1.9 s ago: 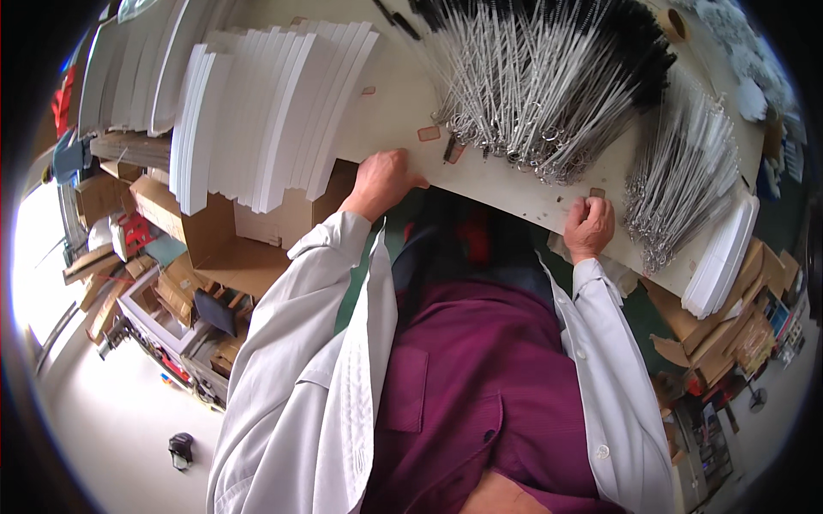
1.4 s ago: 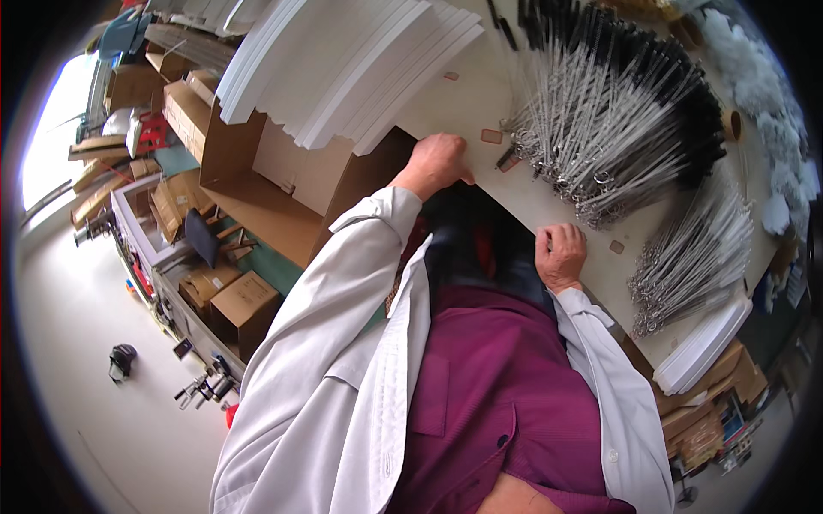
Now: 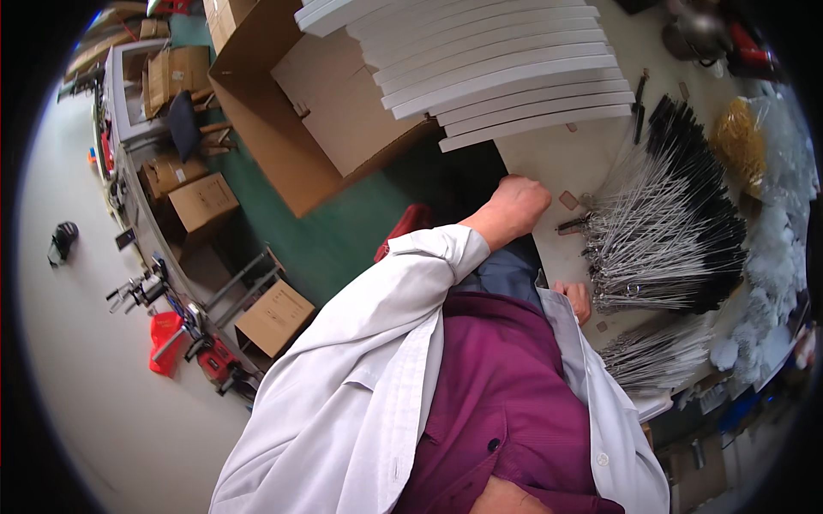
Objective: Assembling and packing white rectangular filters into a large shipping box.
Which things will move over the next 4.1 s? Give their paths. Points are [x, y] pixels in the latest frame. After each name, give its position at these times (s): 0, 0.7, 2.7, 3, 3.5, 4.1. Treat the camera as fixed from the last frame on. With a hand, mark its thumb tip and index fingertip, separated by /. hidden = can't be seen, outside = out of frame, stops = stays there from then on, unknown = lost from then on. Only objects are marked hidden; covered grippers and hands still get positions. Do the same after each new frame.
small bundle of long white boxes: [360, 9] [360, 9] outside outside outside outside
left hand: [526, 220]/[525, 209] [452, 237]/[438, 234] outside [375, 21]/outside [414, 2]/outside [310, 3]/outside
right hand: [559, 283]/[562, 293] [556, 282]/[562, 289] [529, 223]/[535, 235] [534, 221]/[539, 233] stops

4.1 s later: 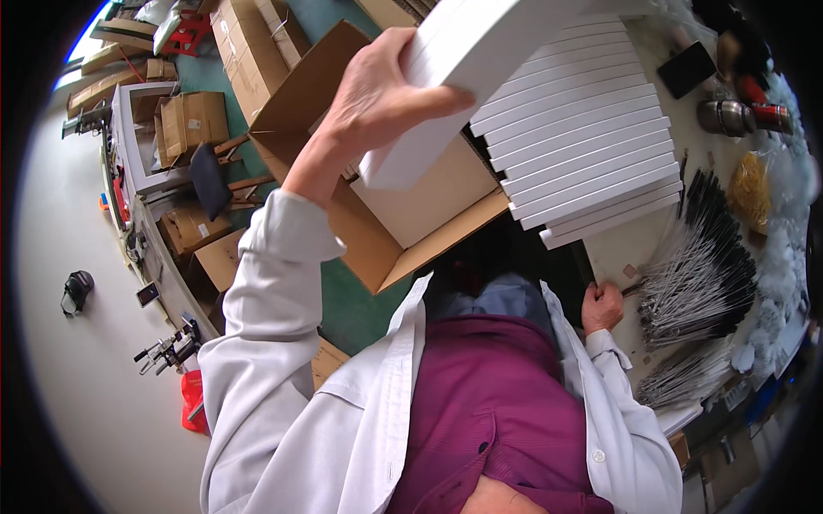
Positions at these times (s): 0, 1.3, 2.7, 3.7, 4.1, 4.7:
small bundle of long white boxes: [453, 71] [376, 242] [387, 192] [382, 213] [377, 213] [382, 218]
left hand: [459, 104]/[422, 44] [380, 257]/[364, 249] [405, 203]/[381, 211] [393, 217]/[383, 222] [370, 177]/[355, 177] [372, 185]/[365, 186]
right hand: [593, 284]/[599, 294] [596, 272]/[605, 292] [391, 202]/[415, 186] [393, 218]/[402, 207] [392, 216]/[402, 214] [404, 222]/[410, 223]

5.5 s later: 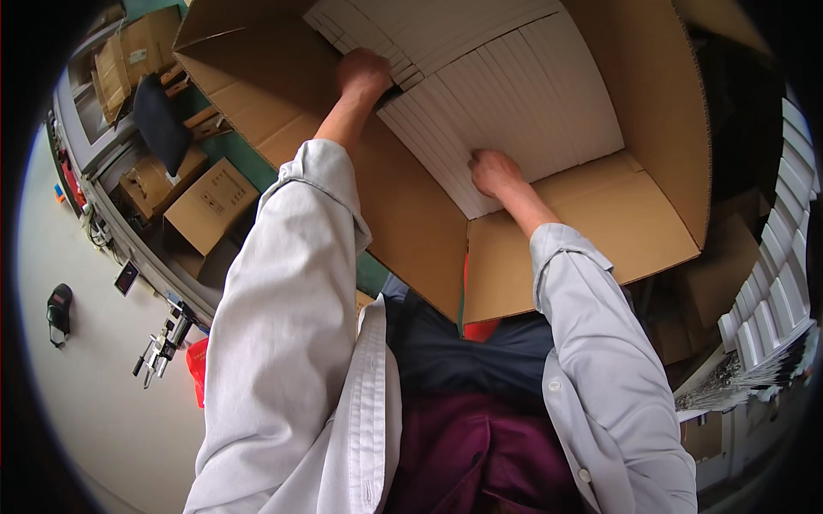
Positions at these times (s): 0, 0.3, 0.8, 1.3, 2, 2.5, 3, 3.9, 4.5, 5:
wide row of long white boxes: [778, 257] [778, 257] [778, 257] [778, 257] [778, 257] hidden hidden [805, 243] [793, 246] [792, 264]
left hand: [376, 70]/[369, 73] [364, 73]/[358, 76] [535, 76]/[532, 60] [788, 267]/[735, 172] unknown
right hand: [470, 164]/[472, 161] [464, 165]/[471, 158] [492, 159]/[502, 147] [651, 320]/[644, 309] [755, 328]/[755, 296] [762, 315]/[760, 284] [765, 315]/[757, 295] [773, 294]/[753, 296] [771, 307]/[748, 304] [773, 316]/[748, 314]

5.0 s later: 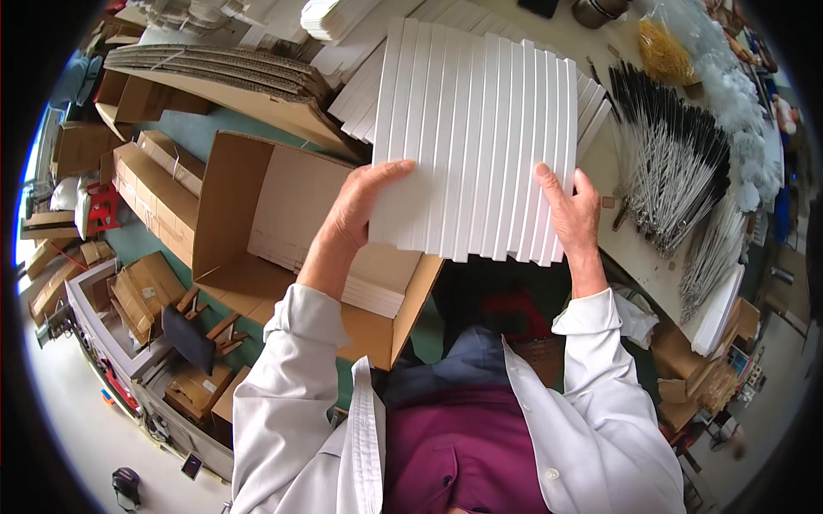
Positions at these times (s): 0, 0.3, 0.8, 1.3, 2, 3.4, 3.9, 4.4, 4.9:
wide row of long white boxes: [476, 144] [476, 160] [386, 284] [335, 273] [367, 234] [383, 233] [379, 240] [373, 242] [382, 241]
left hand: [408, 159]/[418, 174] [415, 205]/[420, 207] [360, 366]/[364, 351] [321, 317]/[336, 311] [351, 268]/[367, 266] [392, 260]/[410, 275] [393, 266]/[409, 297] [320, 241]/[311, 251] [350, 252]/[328, 254]
right hand: [539, 169]/[558, 191] [551, 188]/[565, 207] [472, 289]/[489, 262] [366, 242]/[391, 230] [384, 206]/[403, 189] [389, 204]/[405, 186] [388, 212]/[403, 195] [387, 213]/[406, 192] [393, 215]/[412, 193]

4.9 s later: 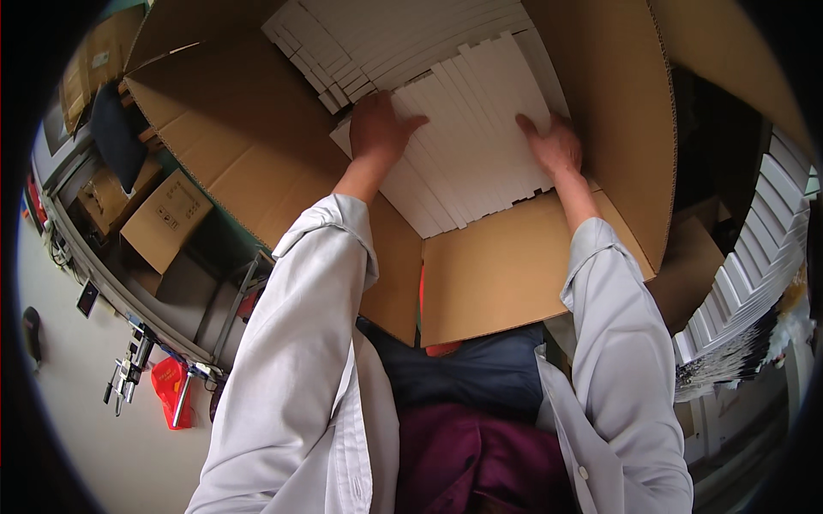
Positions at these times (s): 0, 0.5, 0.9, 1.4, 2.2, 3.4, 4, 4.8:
left hand: [423, 116]/[385, 94] [415, 140]/[386, 96] [428, 126]/[397, 86] [491, 85]/[468, 47] [530, 61]/[510, 30] [391, 135]/[372, 103] [393, 136]/[375, 97] [396, 138]/[378, 120]
right hand: [518, 117]/[549, 108] [515, 115]/[549, 111] [518, 117]/[554, 115] [514, 118]/[550, 114] [509, 121]/[549, 115] [448, 218]/[457, 222] [486, 194]/[488, 193] [427, 246]/[437, 247]

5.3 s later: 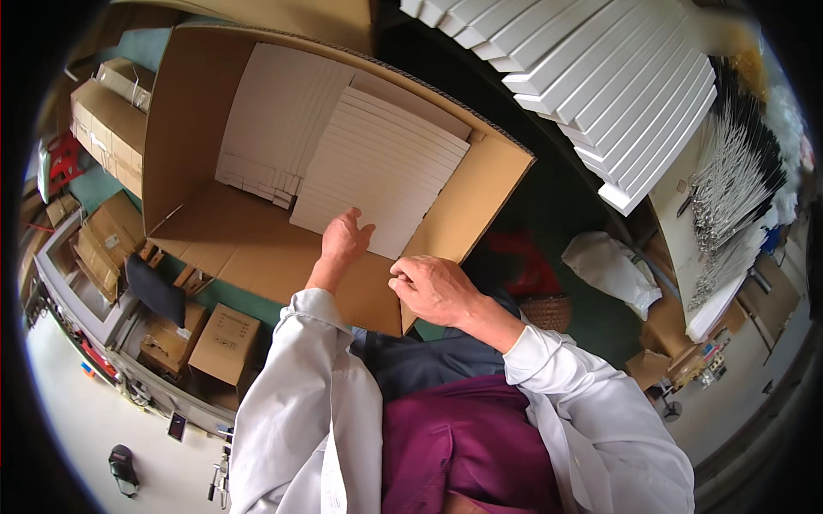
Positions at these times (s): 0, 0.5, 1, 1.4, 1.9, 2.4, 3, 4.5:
bundle of three long white boxes: [665, 148] [665, 148] [665, 148] [673, 138] [670, 135] [715, 181] [340, 170] [362, 117]
left hand: [371, 227]/[356, 212] [436, 199]/[421, 179] [588, 176]/[560, 166] [600, 172]/[581, 168] [611, 214]/[593, 201] [577, 262]/[560, 231] [362, 170]/[368, 170] [393, 123]/[394, 128]
right hand: [396, 281]/[403, 279] [493, 261]/[493, 260] [639, 193]/[641, 184] [633, 156]/[652, 152] [627, 159]/[651, 162] [653, 242]/[679, 212] [392, 213]/[398, 173] [398, 155]/[409, 130]

